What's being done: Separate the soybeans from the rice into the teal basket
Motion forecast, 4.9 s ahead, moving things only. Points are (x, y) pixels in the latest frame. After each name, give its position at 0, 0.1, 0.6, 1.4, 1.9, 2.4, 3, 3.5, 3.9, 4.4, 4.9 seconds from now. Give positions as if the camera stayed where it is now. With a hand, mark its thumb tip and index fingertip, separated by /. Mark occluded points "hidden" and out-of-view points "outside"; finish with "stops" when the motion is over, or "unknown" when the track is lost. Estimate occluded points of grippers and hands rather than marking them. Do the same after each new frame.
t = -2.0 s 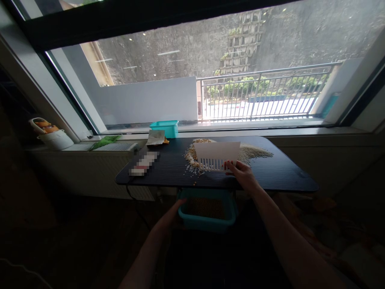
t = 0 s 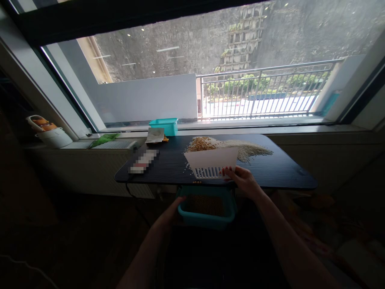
white slotted plastic scraper: (212, 163) (211, 164) (208, 165) (218, 159) (221, 151) (219, 152) (220, 153) (216, 154) (209, 156) (213, 156) (227, 174)
teal basket with soybeans: (206, 207) (206, 206) (206, 207) (206, 207) (206, 207) (206, 207) (206, 208) (206, 207) (205, 207) (194, 205) (197, 205)
left hand: (184, 196)/(190, 199) (184, 195)/(189, 199) (184, 195)/(190, 200) (184, 195)/(190, 201) (184, 196)/(189, 199) (184, 195)/(190, 199) (184, 196)/(190, 200) (184, 195)/(190, 200) (183, 195)/(190, 200) (172, 193)/(180, 199) (173, 192)/(182, 198)
right hand: (225, 170)/(222, 171) (225, 171)/(223, 173) (221, 170)/(218, 173) (225, 169)/(223, 172) (225, 162)/(225, 168) (225, 161)/(224, 165) (226, 160)/(226, 166) (224, 161)/(223, 166) (219, 164)/(218, 168) (223, 163)/(221, 166) (236, 186)/(234, 187)

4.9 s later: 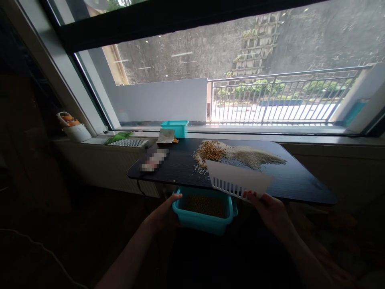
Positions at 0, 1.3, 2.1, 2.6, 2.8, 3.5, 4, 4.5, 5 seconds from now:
white slotted plastic scraper: (237, 180) (224, 157) (222, 158) (221, 158) (219, 160) (221, 162) (228, 157) (220, 159) (216, 162)
left hand: (181, 193)/(188, 200) (187, 197)/(193, 202) (188, 197)/(194, 202) (188, 197)/(194, 202) (188, 197)/(193, 202) (179, 198)/(186, 204) stops
right hand: (246, 193)/(243, 194) (231, 163)/(230, 169) (232, 165)/(230, 171) (231, 166)/(229, 170) (230, 167)/(228, 172) (232, 169)/(231, 173) (234, 166)/(234, 171) (228, 167)/(227, 171) (226, 169)/(225, 173)

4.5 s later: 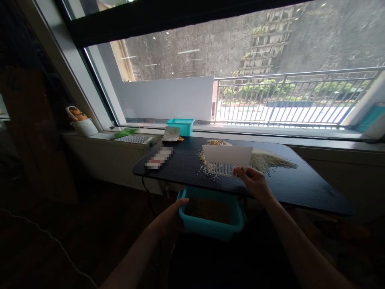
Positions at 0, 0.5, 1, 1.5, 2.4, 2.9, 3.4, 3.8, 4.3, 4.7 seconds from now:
white slotted plastic scraper: (227, 160) (223, 163) (222, 162) (242, 156) (224, 161) (228, 163) (251, 183) (240, 166) (236, 164) (239, 166)
teal basket with soybeans: (211, 214) (210, 214) (209, 212) (216, 213) (213, 212) (215, 213) (219, 216) stops
left hand: (187, 198)/(194, 204) (187, 198)/(194, 203) (187, 197)/(193, 203) (194, 198)/(198, 203) (193, 198)/(198, 203) (194, 198)/(198, 204) (197, 200)/(200, 205) stops
right hand: (236, 168)/(234, 173) (233, 170)/(231, 174) (233, 172)/(230, 175) (249, 168)/(246, 172) (232, 169)/(232, 172) (237, 172)/(238, 177) (260, 196)/(258, 195) (248, 178)/(247, 180) (244, 175)/(243, 178) (247, 177)/(245, 180)

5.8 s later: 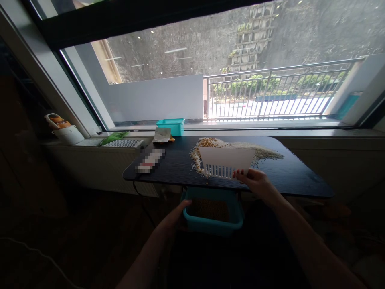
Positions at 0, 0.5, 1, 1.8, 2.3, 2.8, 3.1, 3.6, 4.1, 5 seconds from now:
white slotted plastic scraper: (226, 162) (225, 162) (227, 165) (218, 168) (226, 157) (220, 157) (217, 159) (213, 159) (215, 159) (217, 162)
right hand: (234, 172)/(234, 175) (234, 171)/(234, 174) (236, 175)/(236, 178) (229, 179)/(228, 180) (233, 167)/(233, 170) (227, 165)/(227, 168) (226, 167)/(226, 170) (222, 167)/(223, 171) (224, 168)/(225, 171) (228, 171)/(229, 174)

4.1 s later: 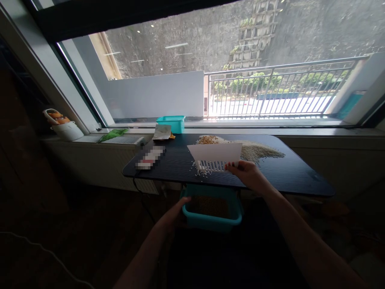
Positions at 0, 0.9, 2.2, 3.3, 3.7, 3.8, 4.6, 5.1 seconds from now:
white slotted plastic scraper: (215, 157) (218, 160) (211, 164) (227, 160) (241, 149) (230, 150) (214, 154) (209, 159)
teal basket with soybeans: (212, 209) (212, 209) (211, 208) (211, 208) (211, 208) (211, 209) (211, 208) (192, 206)
left hand: (189, 197)/(194, 200) (189, 197)/(195, 202) (188, 196)/(194, 200) (188, 197)/(193, 200) (188, 196)/(194, 201) (188, 197)/(194, 201) (187, 196)/(193, 200) (171, 197)/(179, 203)
right hand: (224, 166)/(225, 169) (229, 169)/(229, 172) (222, 173)/(223, 177) (233, 171)/(234, 179) (242, 163)/(243, 169) (235, 164)/(235, 169) (221, 165)/(223, 169) (218, 168)/(221, 173)

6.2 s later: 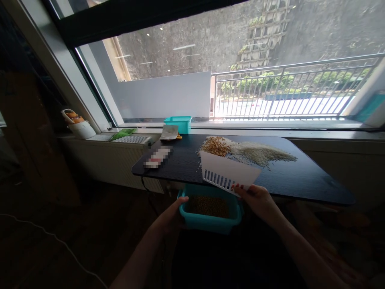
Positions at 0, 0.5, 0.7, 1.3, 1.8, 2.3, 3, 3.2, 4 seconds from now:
white slotted plastic scraper: (228, 173) (223, 153) (216, 153) (218, 157) (217, 157) (219, 163) (216, 165) (213, 171) (221, 159)
teal basket with soybeans: (210, 209) (216, 212) (217, 212) (207, 207) (204, 204) (204, 206) (204, 205) (204, 206) (208, 206)
right hand: (235, 187)/(233, 187) (229, 164)/(228, 168) (225, 163)/(226, 167) (228, 164)/(228, 169) (227, 166)/(226, 170) (229, 172)/(229, 176) (226, 174)/(226, 178) (223, 180)/(222, 184) (226, 172)/(227, 181)

